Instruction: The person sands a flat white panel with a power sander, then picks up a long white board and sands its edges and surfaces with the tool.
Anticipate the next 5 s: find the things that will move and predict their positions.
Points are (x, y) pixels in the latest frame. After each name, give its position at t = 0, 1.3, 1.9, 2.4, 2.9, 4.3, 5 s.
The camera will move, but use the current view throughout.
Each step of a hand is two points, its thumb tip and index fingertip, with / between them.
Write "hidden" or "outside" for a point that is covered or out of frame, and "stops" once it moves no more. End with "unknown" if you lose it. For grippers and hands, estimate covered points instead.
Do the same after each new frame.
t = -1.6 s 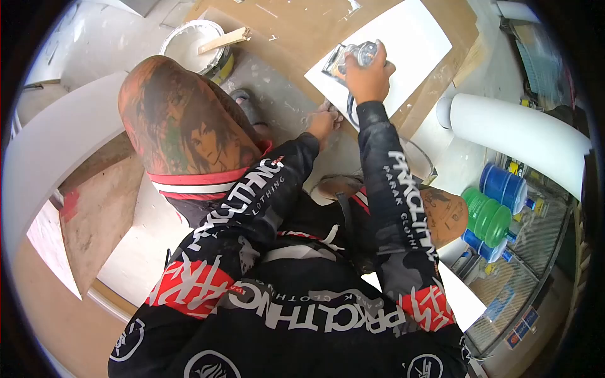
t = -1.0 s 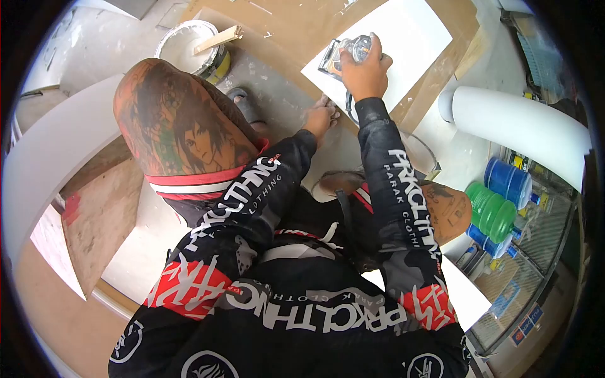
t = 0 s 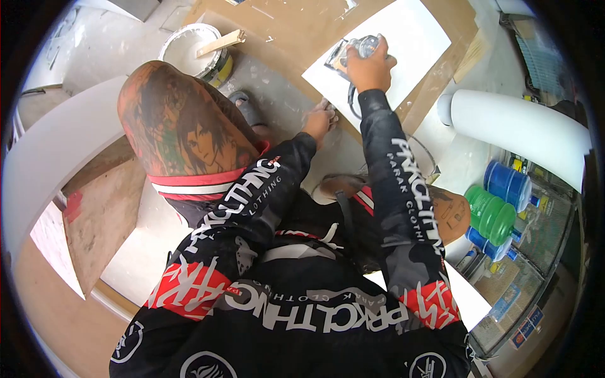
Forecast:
grey and orange power sander: (353, 53) (384, 82) (386, 99) (368, 54) (368, 46) (406, 8) (419, 0)
white rectangular panel: (389, 51) (380, 62) (379, 67) (383, 60) (377, 63) (380, 60) (383, 55)
left hand: (333, 110)/(334, 99) (320, 95)/(327, 97) (320, 94)/(328, 97) (319, 91)/(328, 99) (298, 86)/(316, 90) (319, 88)/(306, 85) (318, 87)/(303, 86)
right hand: (349, 49)/(383, 39) (383, 79)/(415, 70) (388, 99)/(418, 93) (366, 50)/(397, 42) (364, 42)/(396, 35) (405, 1)/(429, 1) outside

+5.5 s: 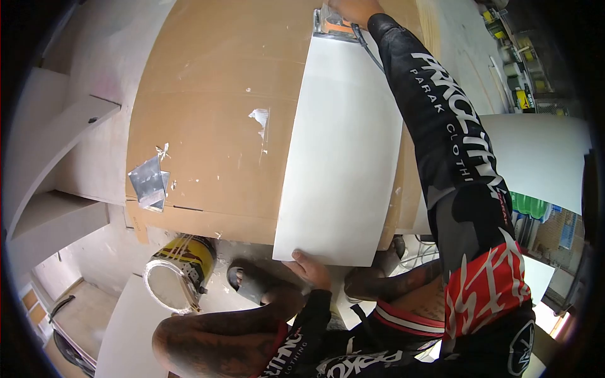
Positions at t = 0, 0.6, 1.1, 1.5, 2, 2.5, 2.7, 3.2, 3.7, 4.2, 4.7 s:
grey and orange power sander: (335, 20) (352, 53) (312, 194) (301, 180) (307, 96) (289, 168) (300, 106) (283, 203) (304, 107) (353, 26) (365, 83)
white rectangular panel: (340, 142) (338, 153) (342, 146) (340, 146) (331, 166) (337, 156) (328, 169) (334, 155) (334, 162) (336, 149) (332, 152)
left hand: (291, 253)/(278, 246) (291, 250)/(279, 243) (284, 253)/(286, 242) (285, 252)/(290, 243) (285, 254)/(283, 242) stops
right hand: (329, 7)/outside (351, 34)/(370, 14) (313, 207)/(321, 159) (302, 193)/(311, 143) (307, 90)/(326, 47) (285, 181)/(301, 131) (296, 101)/(321, 58) (284, 217)/(295, 168) (296, 102)/(330, 62) (347, 6)/outside (362, 75)/(386, 44)

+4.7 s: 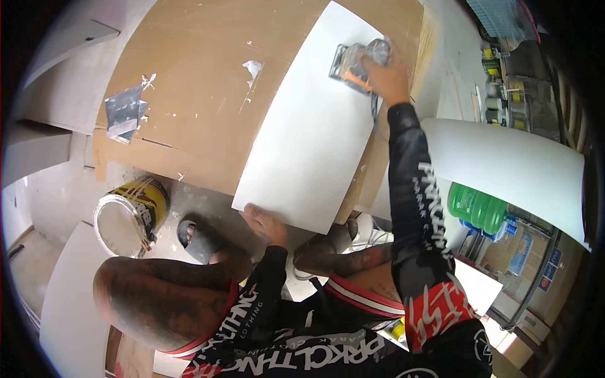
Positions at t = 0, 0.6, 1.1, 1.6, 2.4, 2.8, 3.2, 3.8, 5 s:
grey and orange power sander: (358, 64) (324, 181) (380, 59) (395, 45) (369, 160) (341, 234) (356, 173) (337, 238) (283, 238)
white rectangular panel: (310, 118) (320, 114) (316, 114) (322, 113) (319, 123) (324, 128) (322, 131) (315, 143) (310, 144)
left hand: (246, 207)/(243, 199) (246, 202)/(242, 205) (251, 199)/(238, 202) (251, 200)/(237, 204) (250, 195)/(235, 204) (248, 202)/(251, 196) (240, 208)/(249, 196) (234, 207)/(254, 196) (223, 210)/(253, 210)
right hand: (359, 56)/(387, 38) (319, 196)/(352, 162) (387, 48)/(412, 38) (406, 31)/(425, 28) (367, 167)/(397, 142) (333, 244)/(364, 221) (352, 176)/(384, 151) (332, 247)/(363, 225) (281, 248)/(304, 216)

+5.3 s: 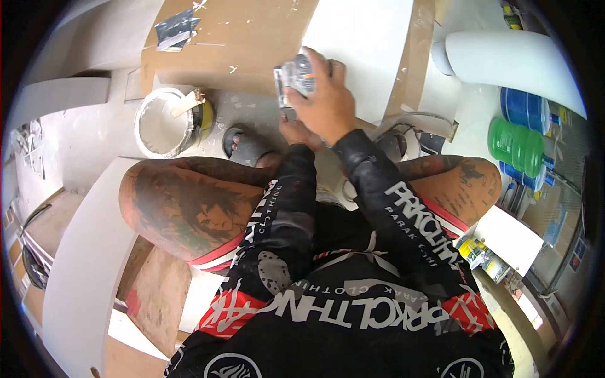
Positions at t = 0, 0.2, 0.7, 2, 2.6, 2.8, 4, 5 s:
grey and orange power sander: (295, 81) (304, 80) (414, 101) (509, 121) (394, 134) (394, 93) (332, 163) (411, 17)
white rectangular panel: (357, 43) (361, 42) (365, 27) (395, 50) (375, 46) (332, 102) (398, 18) (356, 70)
left hand: (277, 107)/(308, 96) (279, 104)/(300, 92) (315, 83)/(314, 86) (322, 147)/(318, 124) (306, 144)/(302, 121) (309, 147)/(306, 122) (311, 148)/(306, 129) (311, 142)/(306, 119)
right hand: (291, 93)/(310, 51) (297, 94)/(317, 53) (416, 106)/(441, 88) (525, 147)/(547, 113) (424, 162)/(412, 63) (425, 115)/(407, 12) (363, 183)/(321, 69) (432, 21)/outside

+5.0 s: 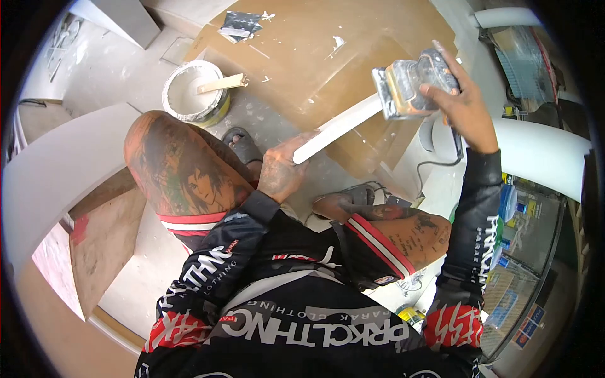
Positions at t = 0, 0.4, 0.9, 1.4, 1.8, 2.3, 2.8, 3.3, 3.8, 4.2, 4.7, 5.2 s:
grey and orange power sander: (414, 85) (422, 82) (369, 136) (449, 86) (426, 105) (463, 88) (442, 104) (470, 98) (452, 106) (477, 102) (449, 105) (497, 126)
white rectangular panel: (364, 112) (368, 113) (388, 99) (378, 110) (354, 120) (377, 109) (343, 113) (367, 101) (339, 111) (375, 100) (400, 87) (389, 94)
left hand: (310, 153)/(316, 133) (311, 154)/(318, 136) (302, 157)/(308, 139) (310, 152)/(315, 133) (311, 148)/(313, 132) (300, 149)/(308, 131) (299, 144)/(298, 131) (300, 142)/(293, 137) (306, 136)/(294, 134) (305, 136)/(293, 135) (299, 132)/(288, 125) (305, 120)/(309, 98)
right hand: (425, 90)/(432, 48) (433, 88)/(441, 52) (374, 171)/(374, 99) (460, 90)/(468, 58) (425, 122)/(445, 73) (473, 94)/(485, 68) (440, 119)/(455, 76) (472, 107)/(489, 77) (441, 126)/(460, 86) (483, 103)/(499, 82) (437, 127)/(455, 88) (505, 131)/(520, 115)

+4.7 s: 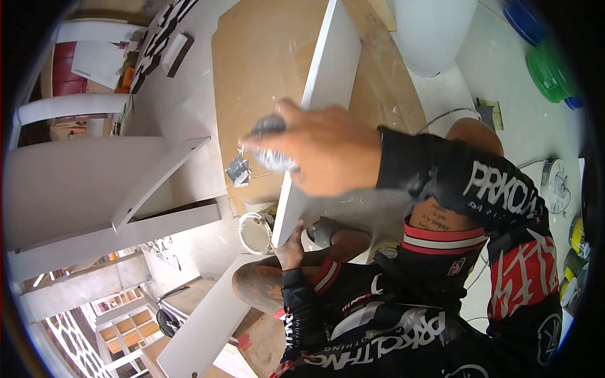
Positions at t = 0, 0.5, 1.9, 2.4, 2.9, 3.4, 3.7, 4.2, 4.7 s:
grey and orange power sander: (273, 146) (347, 22) (297, 120) (300, 86) (328, 55) (304, 97) (339, 35) (301, 104) (338, 29)
white rectangular panel: (326, 94) (314, 127) (315, 166) (320, 150) (331, 136) (320, 157) (329, 129) (310, 165) (319, 130)
left hand: (301, 222)/(295, 221) (281, 227)/(271, 213) (296, 223)/(286, 209) (294, 220)/(285, 207) (298, 223)/(290, 208) (294, 222)/(285, 208) (291, 220)/(284, 207) stops
right hand: (297, 167)/(251, 139) (352, 9)/outside (311, 123)/(260, 97) (311, 89)/(270, 66) (332, 46)/(295, 18) (320, 109)/(278, 79) (348, 32)/(311, 0) (326, 124)/(275, 92) (352, 22)/outside

